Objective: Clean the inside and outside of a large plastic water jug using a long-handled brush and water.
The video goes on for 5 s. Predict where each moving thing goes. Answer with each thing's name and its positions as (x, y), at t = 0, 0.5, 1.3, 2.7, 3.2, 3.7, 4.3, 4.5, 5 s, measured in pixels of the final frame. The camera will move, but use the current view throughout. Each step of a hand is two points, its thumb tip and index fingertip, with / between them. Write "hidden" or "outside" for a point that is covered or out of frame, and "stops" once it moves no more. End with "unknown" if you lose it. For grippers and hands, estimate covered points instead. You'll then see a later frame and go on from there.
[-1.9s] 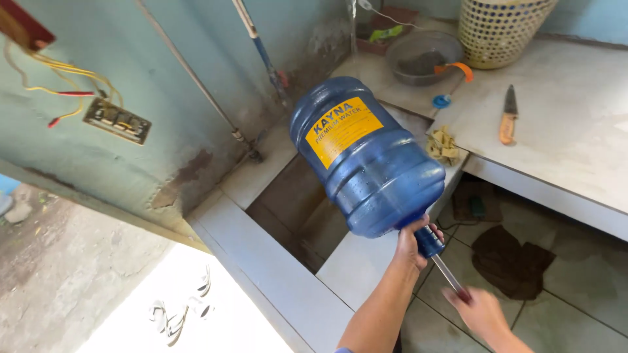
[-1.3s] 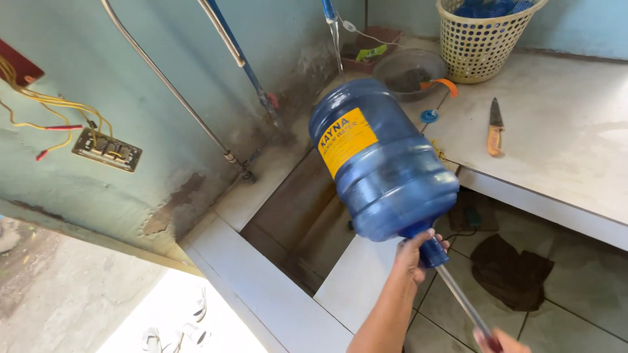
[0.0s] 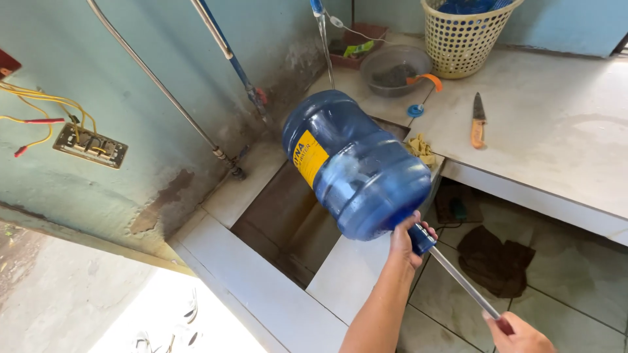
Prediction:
large blue water jug with yellow label: (357, 168) (350, 167) (362, 167) (374, 169) (374, 170) (369, 158) stops
long metal-handled bottle brush: (438, 257) (427, 259) (429, 258) (443, 271) (442, 271) (443, 252) (453, 251) (441, 257) (449, 251)
left hand: (419, 214)/(420, 218) (408, 207)/(411, 214) (427, 223)/(422, 223) (438, 234)/(435, 234) (440, 234)/(437, 232) (423, 217)/(428, 221) (430, 214)/(432, 217) (430, 216)/(433, 220) (433, 220)/(433, 219)
right hand: (482, 318)/(492, 329) (466, 321)/(476, 334) (454, 308)/(465, 320) (445, 291)/(449, 297) (438, 280)/(443, 287) (491, 308)/(496, 308) (494, 301)/(506, 311) (461, 307)/(475, 326) (473, 301)/(484, 315)

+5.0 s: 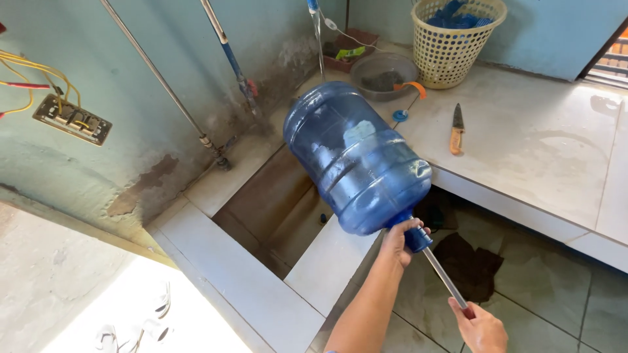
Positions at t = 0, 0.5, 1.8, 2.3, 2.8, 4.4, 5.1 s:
large blue water jug with yellow label: (357, 161) (344, 166) (404, 140) (374, 151) (351, 162) (342, 184) (320, 188)
long metal-handled bottle brush: (430, 255) (421, 258) (455, 267) hidden hidden hidden (397, 278)
left hand: (418, 223)/(417, 222) (412, 214)/(411, 219) (460, 231)/(456, 226) (428, 233)/(430, 224) (402, 220)/(403, 221) (403, 236)/(402, 238) (388, 238)/(390, 237)
right hand: (451, 304)/(460, 317) (452, 312)/(465, 328) (463, 294)/(474, 315) unknown

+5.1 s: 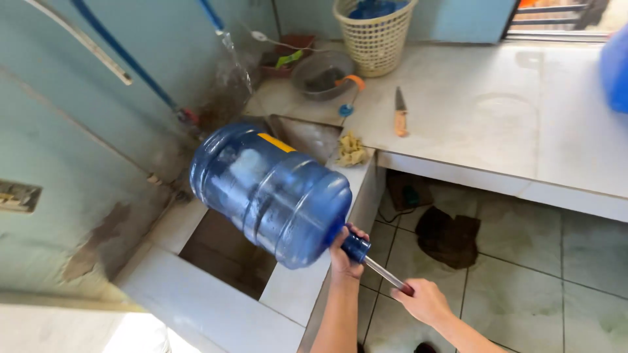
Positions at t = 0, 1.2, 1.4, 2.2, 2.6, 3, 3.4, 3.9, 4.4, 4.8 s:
large blue water jug with yellow label: (273, 196) (282, 192) (268, 196) (260, 206) (223, 229) (175, 280) (155, 277) (163, 265) (158, 278) (156, 282)
long metal-handled bottle brush: (369, 262) (366, 294) (367, 286) (375, 267) (347, 274) (319, 279) (301, 281) (298, 281) (294, 266) (291, 263)
left hand: (348, 227)/(352, 225) (333, 266)/(340, 255) (326, 258)/(333, 254) (339, 245)/(341, 245) (303, 252)/(304, 250) (271, 273)/(272, 274) (248, 275)/(251, 275) (246, 276)/(249, 271) (243, 263)/(246, 266) (241, 257)/(243, 259)
right hand: (393, 291)/(408, 299) (373, 326)/(379, 335) (399, 342)/(411, 349) (419, 305)/(433, 313) (392, 309)/(414, 319) (370, 276)/(389, 278) (343, 309)/(364, 310) (332, 304)/(353, 309) (349, 266)/(367, 264) (346, 272)/(358, 272)

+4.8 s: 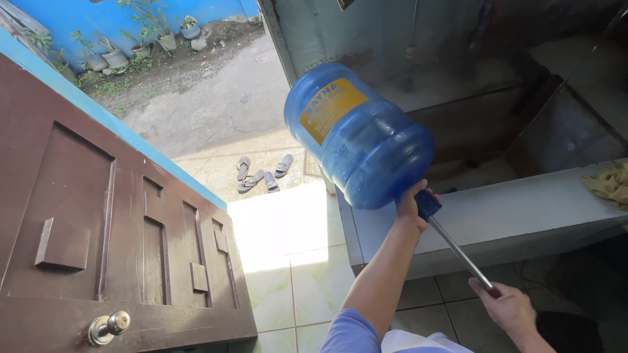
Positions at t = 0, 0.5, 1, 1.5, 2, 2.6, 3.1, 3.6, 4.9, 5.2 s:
large blue water jug with yellow label: (359, 137) (404, 123) (425, 130) (439, 142) (551, 127) (587, 139) outside outside outside outside
long metal-handled bottle brush: (436, 225) (460, 243) (507, 249) (505, 272) (530, 284) (578, 318) outside outside outside outside
left hand: (426, 182)/(421, 185) (466, 194)/(462, 193) (503, 208)/(499, 210) (507, 232)/(502, 227) (575, 241)/(567, 233) outside/(616, 269) outside outside outside outside
right hand: (475, 283)/(482, 294) (488, 305)/(491, 321) (548, 309)/(560, 333) (558, 324)/(571, 347) (531, 336)/outside outside outside outside outside outside

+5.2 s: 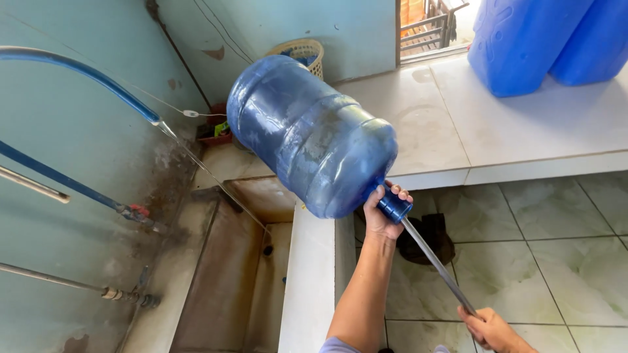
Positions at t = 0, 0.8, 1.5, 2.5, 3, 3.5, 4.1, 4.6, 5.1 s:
large blue water jug with yellow label: (313, 137) (328, 138) (324, 137) (331, 122) (312, 128) (293, 149) (320, 139) (313, 136) (309, 145)
long metal-handled bottle brush: (416, 237) (425, 239) (436, 231) (431, 234) (426, 233) (414, 238) (427, 234) (430, 234) (430, 226)
left hand: (382, 189)/(388, 186) (398, 200)/(402, 197) (404, 201)/(404, 198) (409, 190)/(410, 192) (398, 198)/(397, 193) (383, 193)/(383, 189) (393, 197)/(394, 196) (397, 200)/(396, 194) (389, 196)/(391, 197)
right hand: (460, 310)/(484, 331) (465, 297)/(485, 315) (484, 263)/(506, 285) (457, 265)/(476, 284) (463, 271)/(480, 287) (453, 302)/(477, 320) (462, 272)/(479, 288) (456, 262)/(476, 280) (481, 250)/(502, 270)

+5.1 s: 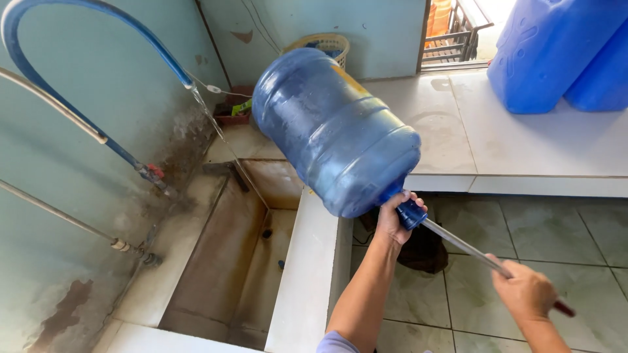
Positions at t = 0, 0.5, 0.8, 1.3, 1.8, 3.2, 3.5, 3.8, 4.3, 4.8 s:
large blue water jug with yellow label: (338, 134) (344, 129) (340, 117) (368, 120) (353, 147) (358, 106) (351, 108) (368, 107) (369, 106) (357, 122)
long metal-handled bottle brush: (442, 232) (441, 240) (425, 247) (434, 237) (442, 235) (446, 228) (447, 223) (446, 231) (443, 237) (480, 209)
left hand: (409, 195)/(411, 196) (415, 200)/(413, 198) (404, 203)/(415, 193) (430, 197)/(421, 195) (428, 197)/(404, 198) (433, 178)/(424, 179) (430, 181)/(425, 183) (435, 188)/(429, 188) (440, 184)/(436, 181) (446, 162)/(438, 167)
right hand: (489, 262)/(508, 285) (468, 268)/(483, 286) (432, 284)/(448, 305) (450, 264)/(457, 277) (464, 256)/(478, 272) (462, 262)/(480, 282) (470, 262)/(488, 282) (470, 270)/(487, 290) (458, 291)/(474, 314) (543, 239)/(558, 265)

